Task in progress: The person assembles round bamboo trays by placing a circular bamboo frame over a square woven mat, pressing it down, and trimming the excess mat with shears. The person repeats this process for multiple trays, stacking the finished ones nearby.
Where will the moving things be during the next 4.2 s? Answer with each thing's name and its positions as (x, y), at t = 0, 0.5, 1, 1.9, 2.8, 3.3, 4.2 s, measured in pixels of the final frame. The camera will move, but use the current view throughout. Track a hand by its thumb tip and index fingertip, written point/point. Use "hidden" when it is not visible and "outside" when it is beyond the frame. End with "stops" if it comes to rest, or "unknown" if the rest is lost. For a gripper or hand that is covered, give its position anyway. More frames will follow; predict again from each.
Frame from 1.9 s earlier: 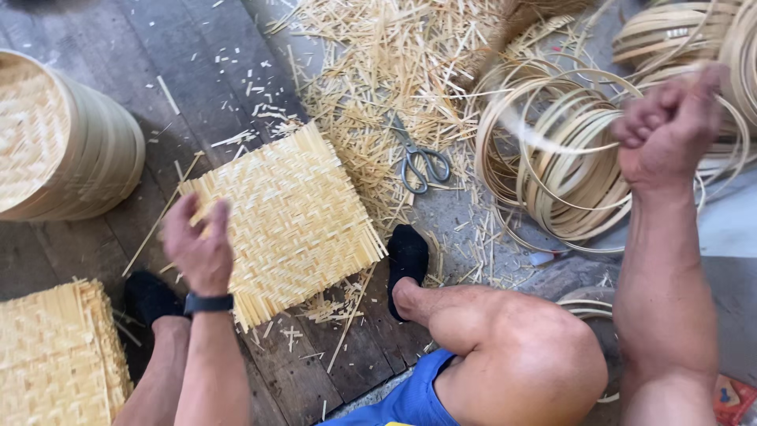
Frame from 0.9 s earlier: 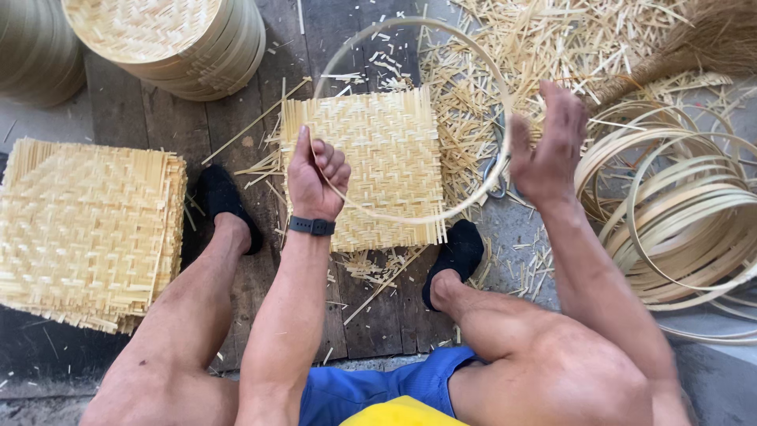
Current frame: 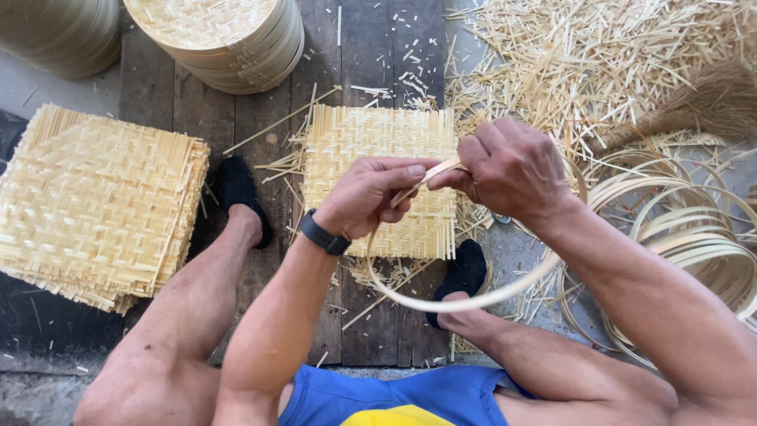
thin bamboo hoop: (475, 225) (471, 251) (419, 105) (421, 207) (417, 190) (386, 173) (385, 174)
left hand: (418, 165)/(434, 173) (394, 123)/(397, 188) (283, 115)/(318, 140) (358, 136)/(351, 157) (328, 139)/(327, 164) (315, 159)/(311, 154) (321, 181)/(312, 175)
right hand: (428, 184)/(481, 166) (409, 183)/(445, 178) (553, 102)/(510, 115) (500, 147)/(504, 180) (508, 137)/(508, 173) (454, 174)/(458, 164) (445, 178)/(449, 177)

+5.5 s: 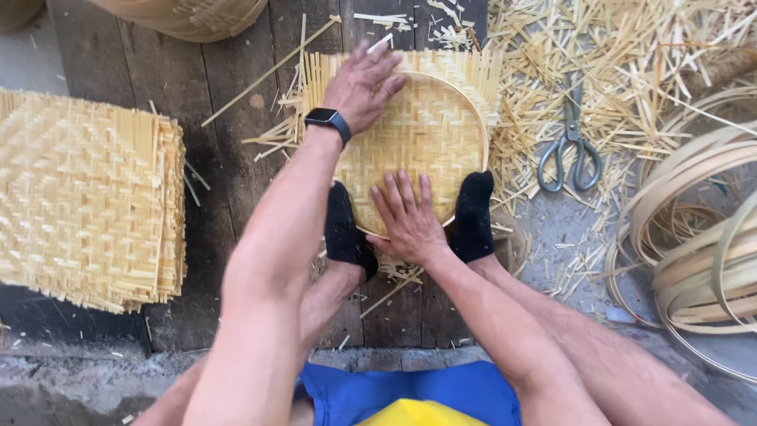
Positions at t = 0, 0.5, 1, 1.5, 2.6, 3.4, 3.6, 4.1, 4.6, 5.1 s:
thin bamboo hoop: (406, 156) (403, 149) (396, 157) (400, 163) (390, 158) (391, 155) (405, 159) (396, 175) (407, 196) (399, 191)
woven bamboo mat: (405, 151) (403, 147) (396, 159) (400, 164) (390, 156) (390, 154) (405, 179) (395, 175) (406, 196) (397, 192)
round wooden mold: hidden hidden hidden hidden hidden hidden (400, 135) (396, 175) (407, 196) (399, 191)
metal shears: (571, 136) (571, 136) (571, 136) (571, 136) (571, 136) (571, 136) (571, 136) (571, 136) (571, 136) (535, 158)
left hand: (403, 79)/(395, 56) (393, 69)/(390, 71) (391, 70)/(381, 83) (388, 71)/(380, 87) (303, 132)/(290, 138) (283, 135)/(304, 134) (266, 123)/(293, 118) (376, 175)/(330, 159) (382, 192)/(360, 156) (439, 174)/(382, 144)
right hand: (367, 237)/(374, 184) (409, 95)/(413, 73) (439, 73)/(450, 77) (450, 80)/(448, 108) (566, 140)/(585, 135) (488, 127)/(456, 126) (535, 117)/(493, 118) (426, 164)/(440, 123) (431, 184)/(439, 148) (518, 198)/(533, 191)

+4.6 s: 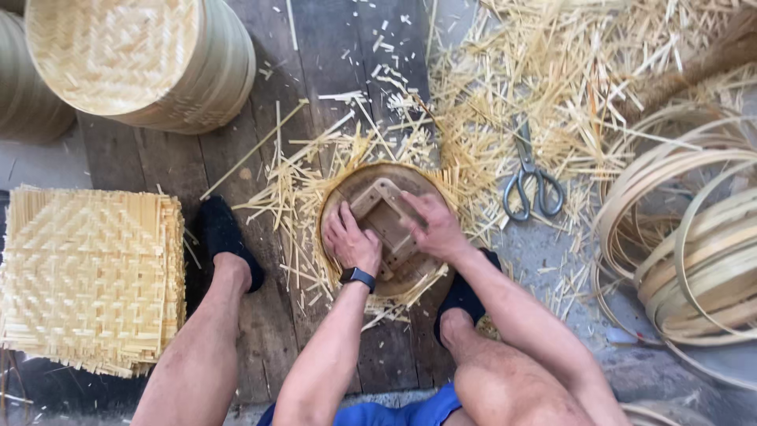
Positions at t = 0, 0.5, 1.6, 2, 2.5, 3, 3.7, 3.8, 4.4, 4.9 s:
thin bamboo hoop: (388, 231) (382, 227) (376, 224) (374, 223) (369, 226) (374, 225) stops
woven bamboo mat: (388, 231) (382, 227) (376, 227) (375, 228) (369, 226) (374, 225) stops
round wooden mold: (388, 231) (382, 227) (376, 224) (374, 224) (369, 227) (374, 225) stops
metal shears: (528, 170) (518, 181) (457, 199) (451, 197) (455, 199) (463, 198) (437, 180) (455, 189) (445, 196) (439, 182)
left hand: (367, 229)/(343, 199) (418, 207)/(362, 186) (409, 252)/(406, 198) (395, 262)/(413, 212) (413, 243)/(378, 208) (405, 270)/(392, 219) (385, 279)/(395, 229) (384, 277)/(390, 229) (413, 244)/(382, 196) (411, 250)/(388, 198)
right hand: (407, 218)/(408, 185) (510, 221)/(525, 212) (468, 204)/(483, 197) (458, 201)/(475, 191) (460, 208)/(478, 199) (477, 206)/(487, 205) (455, 195)/(467, 186) (472, 195)/(481, 195) (459, 215)/(476, 194) (460, 195)/(469, 186)

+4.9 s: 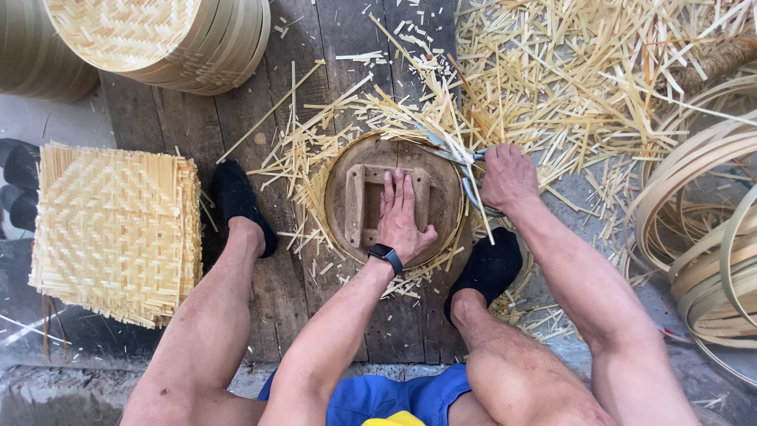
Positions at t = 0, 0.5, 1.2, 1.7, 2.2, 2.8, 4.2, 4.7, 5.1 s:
metal shears: (464, 159) (466, 167) (482, 182) (478, 180) (478, 178) (454, 162) (551, 154) stops
left hand: (427, 231)/(406, 175) (409, 245)/(414, 188) (421, 228)/(380, 187) (415, 250)/(398, 193) (400, 259)/(412, 203) (380, 256)/(411, 217) (384, 140)/(375, 147) (337, 172)/(330, 177) (336, 208)/(335, 214)
right hand: (485, 174)/(496, 165) (479, 178)/(496, 172) (491, 194)/(510, 183) (488, 192)/(506, 179) (482, 188)/(503, 171) (470, 182)/(488, 161) (451, 219)/(463, 220) (452, 229)/(459, 225) (459, 214)/(469, 206)

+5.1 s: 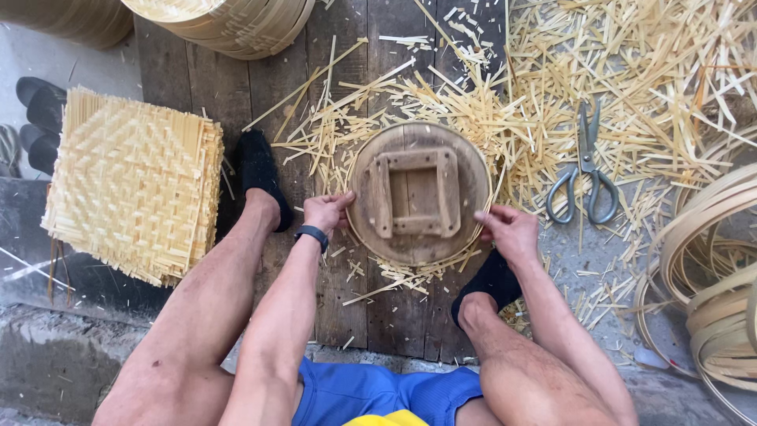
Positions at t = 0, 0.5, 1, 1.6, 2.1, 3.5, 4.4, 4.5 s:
thin bamboo hoop: (419, 195) (419, 177) (421, 172) (422, 121) (378, 145) outside outside outside
woven bamboo mat: hidden hidden hidden (422, 121) (378, 145) outside outside outside
round wooden mold: (419, 195) (419, 177) (421, 171) (477, 191) (470, 187) (405, 170) stops
woven bamboo mat: (131, 185) (131, 185) (131, 185) (131, 185) (131, 185) (131, 185) (125, 203) (129, 203)
left hand: (351, 192)/(349, 199) (384, 236)/(372, 233) (370, 202)/(366, 206) (377, 166)/(367, 127) (284, 104)/(288, 129) (188, 21)/(200, 10) (210, 223)/(172, 213) (207, 222)/(171, 216)
right hand: (479, 213)/(489, 206) (475, 215)/(481, 215) (464, 198)/(490, 176) (556, 189)/(511, 159) (510, 199)/(459, 200) (491, 227)/(487, 231) stops

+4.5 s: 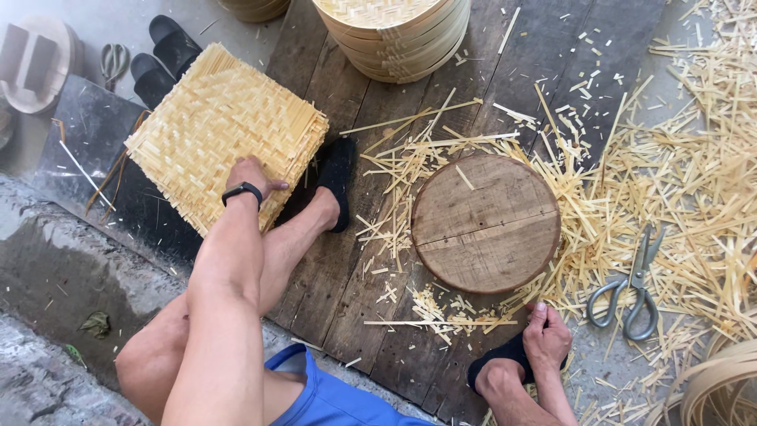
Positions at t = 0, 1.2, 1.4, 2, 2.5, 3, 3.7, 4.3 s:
woven bamboo mat: (225, 138) (501, 217) (493, 214) (530, 213) (496, 210) (505, 211) stops
thin bamboo hoop: hidden hidden hidden hidden hidden outside (708, 224) (545, 241)
left hand: (285, 184)/(255, 165) (445, 228)/(435, 203) (424, 199)/(416, 192) (467, 255)/(466, 256) (426, 202)/(420, 189) (423, 194)/(395, 163) (529, 140)/(563, 167) (446, 150)/(441, 175)
right hand: (540, 303)/(534, 303) (550, 265)/(554, 260) (544, 264)/(552, 258) (478, 257)/(497, 223) (478, 255)/(494, 221) outside outside (734, 243)/(697, 281)

